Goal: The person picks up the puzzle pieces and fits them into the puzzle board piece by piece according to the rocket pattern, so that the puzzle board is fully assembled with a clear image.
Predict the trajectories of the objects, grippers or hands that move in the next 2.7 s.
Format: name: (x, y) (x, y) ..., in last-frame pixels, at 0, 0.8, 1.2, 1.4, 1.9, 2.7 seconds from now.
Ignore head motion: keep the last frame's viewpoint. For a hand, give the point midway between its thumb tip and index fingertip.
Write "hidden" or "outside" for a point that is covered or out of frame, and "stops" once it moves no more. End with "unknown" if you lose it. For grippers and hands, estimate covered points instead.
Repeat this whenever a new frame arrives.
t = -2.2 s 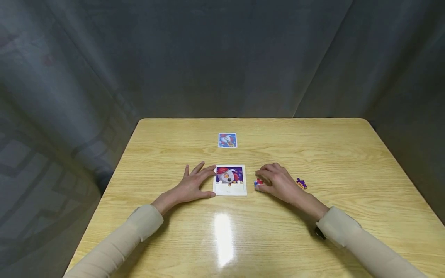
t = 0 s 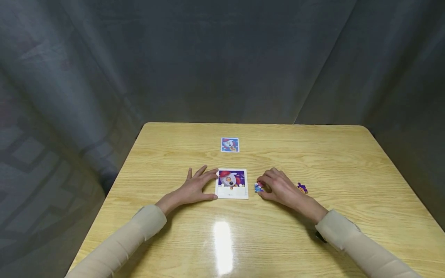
blue and red puzzle piece: (259, 188) (243, 186) (232, 189) (227, 188) (223, 189) (223, 189)
right hand: (261, 190) (244, 188) (233, 190) (227, 190) (223, 191) (234, 185)

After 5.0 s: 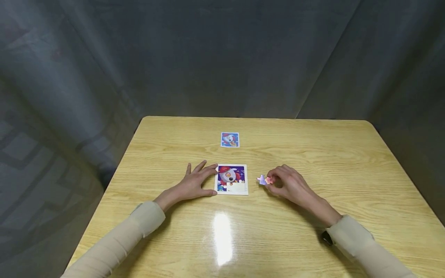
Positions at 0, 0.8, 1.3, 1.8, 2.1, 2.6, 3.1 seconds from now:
purple and red-orange puzzle piece: (265, 180) (249, 183) (240, 185) (235, 186) (232, 186) stops
right hand: (272, 184) (254, 186) (244, 187) (238, 189) (236, 189) stops

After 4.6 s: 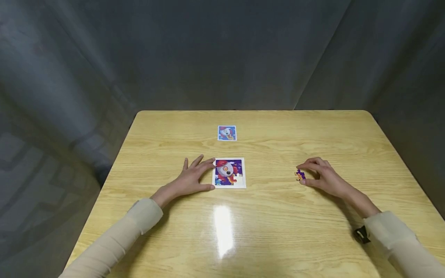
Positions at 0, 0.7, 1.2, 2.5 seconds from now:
purple and yellow puzzle piece: (300, 175) (300, 177) (292, 179) (244, 178)
right hand: (305, 177) (304, 178) (295, 181) (245, 181)

